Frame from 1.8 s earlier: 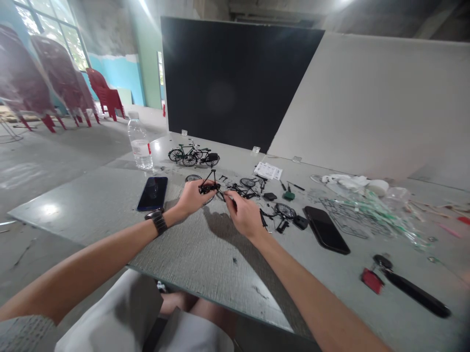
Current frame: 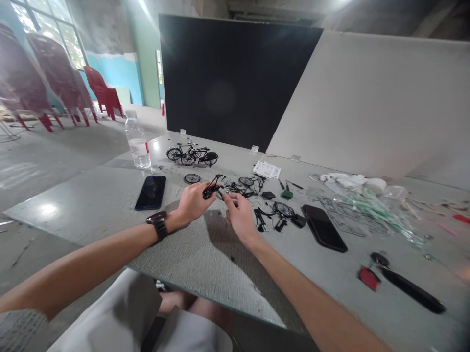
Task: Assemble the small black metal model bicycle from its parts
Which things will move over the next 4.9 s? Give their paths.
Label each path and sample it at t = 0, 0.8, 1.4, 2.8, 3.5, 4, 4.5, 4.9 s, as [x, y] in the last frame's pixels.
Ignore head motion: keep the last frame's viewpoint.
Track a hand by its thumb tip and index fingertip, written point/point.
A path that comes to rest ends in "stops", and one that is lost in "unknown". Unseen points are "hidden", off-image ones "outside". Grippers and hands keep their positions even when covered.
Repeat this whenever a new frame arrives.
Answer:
right hand: [223, 193]/[225, 199] [223, 194]/[222, 189] [224, 194]/[222, 190] [226, 195]/[224, 191] [226, 194]/[223, 193] [226, 195]/[220, 190] stops

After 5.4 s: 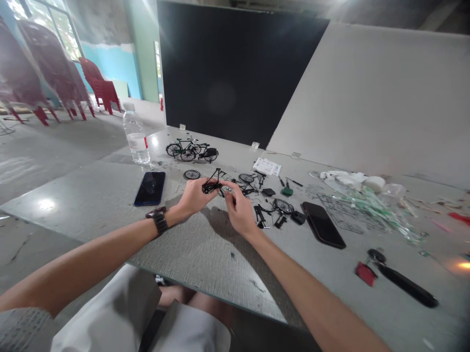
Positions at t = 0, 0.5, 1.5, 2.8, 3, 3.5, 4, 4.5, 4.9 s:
small screwdriver: [228, 192] [230, 196] [229, 196] [229, 195] [230, 195] [229, 197] [231, 199] stops
right hand: [226, 192]/[221, 183] [225, 194]/[219, 183] [224, 193]/[224, 187] [224, 192]/[221, 187] [224, 191]/[221, 187] [224, 193]/[224, 188] [225, 194]/[228, 195] [226, 198]/[230, 199] [225, 194]/[225, 197]

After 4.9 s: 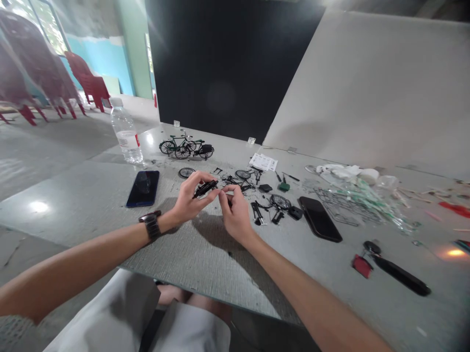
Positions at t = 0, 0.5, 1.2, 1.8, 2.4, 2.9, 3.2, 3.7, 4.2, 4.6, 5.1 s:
black model bicycle frame: [206, 188] [204, 178] [208, 184] [208, 187] stops
left hand: [217, 189]/[215, 184] [214, 178]/[212, 179] [217, 183]/[216, 184] [220, 187]/[217, 186] [220, 188]/[215, 187] [219, 189]/[215, 188] [219, 189]/[216, 188] [219, 190]/[217, 187] [219, 191]/[218, 186] [224, 196]/[221, 185] [214, 192]/[220, 183]
right hand: [220, 191]/[221, 195] [218, 190]/[218, 193] [223, 197]/[222, 200] [224, 196]/[226, 204] [224, 194]/[226, 203] [224, 194]/[226, 202] [224, 194]/[226, 202] [224, 193]/[225, 201] [225, 192]/[225, 200] [224, 192]/[226, 201] [226, 192]/[225, 190]

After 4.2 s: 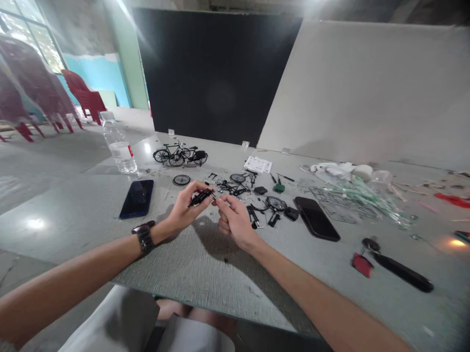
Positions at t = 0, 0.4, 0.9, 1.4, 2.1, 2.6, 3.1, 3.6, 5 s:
black model bicycle frame: [201, 197] [204, 195] [204, 195] [200, 192] [199, 188] [200, 191] [201, 193] [204, 197] [209, 205]
small screwdriver: [220, 200] [221, 201] [228, 203] [231, 194] hidden hidden hidden hidden hidden
left hand: [212, 197]/[211, 192] [216, 201]/[213, 191] [207, 198]/[213, 189] [200, 193]/[207, 186] [194, 188]/[202, 183] [197, 192]/[205, 186] [199, 193]/[207, 188] [200, 197]/[210, 193] [207, 204]/[215, 200]
right hand: [216, 197]/[218, 205] [216, 197]/[220, 206] [218, 197]/[218, 195] [232, 191]/[228, 192] [228, 201]/[228, 195] [229, 200]/[226, 195] [235, 196]/[230, 184] [227, 196]/[226, 189] [220, 202]/[217, 198]

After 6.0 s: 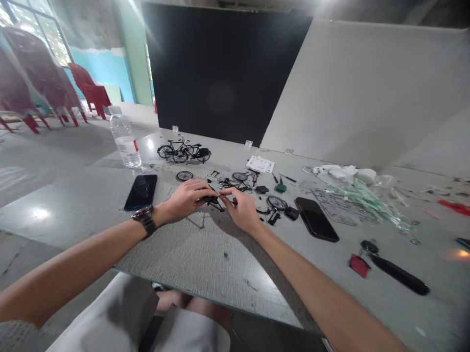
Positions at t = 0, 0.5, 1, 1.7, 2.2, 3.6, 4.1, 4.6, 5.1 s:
black model bicycle frame: [211, 200] [208, 195] [203, 187] [203, 183] [203, 183] [199, 180] [189, 168] stops
left hand: [208, 198]/[218, 195] [204, 194]/[214, 190] [201, 188]/[209, 182] [197, 183]/[203, 176] [199, 186]/[205, 178] [197, 182]/[202, 174] [185, 169]/[190, 162] [181, 168]/[188, 161] [179, 168]/[187, 163]
right hand: [222, 196]/[219, 194] [225, 192]/[228, 189] [229, 193]/[226, 194] [248, 187]/[239, 186] [252, 196]/[240, 194] [261, 198]/[249, 198] [234, 197]/[225, 193] [201, 195]/[198, 194] [204, 174]/[201, 173]

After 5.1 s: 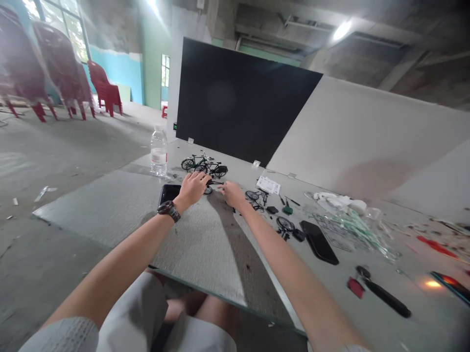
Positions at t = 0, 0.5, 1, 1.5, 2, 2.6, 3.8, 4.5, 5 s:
black model bicycle frame: [211, 183] [214, 186] [215, 186] [215, 186] [216, 187] [225, 202] [227, 213] [227, 218] [228, 218]
left hand: [204, 184]/[211, 179] [208, 186]/[213, 181] [208, 186]/[213, 181] [209, 187]/[214, 181] [209, 188]/[214, 182] [218, 199]/[226, 198] [222, 207]/[230, 209] [225, 211]/[232, 216] [225, 208]/[232, 213]
right hand: [222, 190]/[218, 188] [218, 191]/[215, 191] [219, 191]/[216, 191] [219, 191]/[216, 192] [221, 191]/[220, 192] [241, 202]/[235, 200] [239, 209]/[231, 207] [239, 209]/[239, 201] [244, 201]/[240, 193]

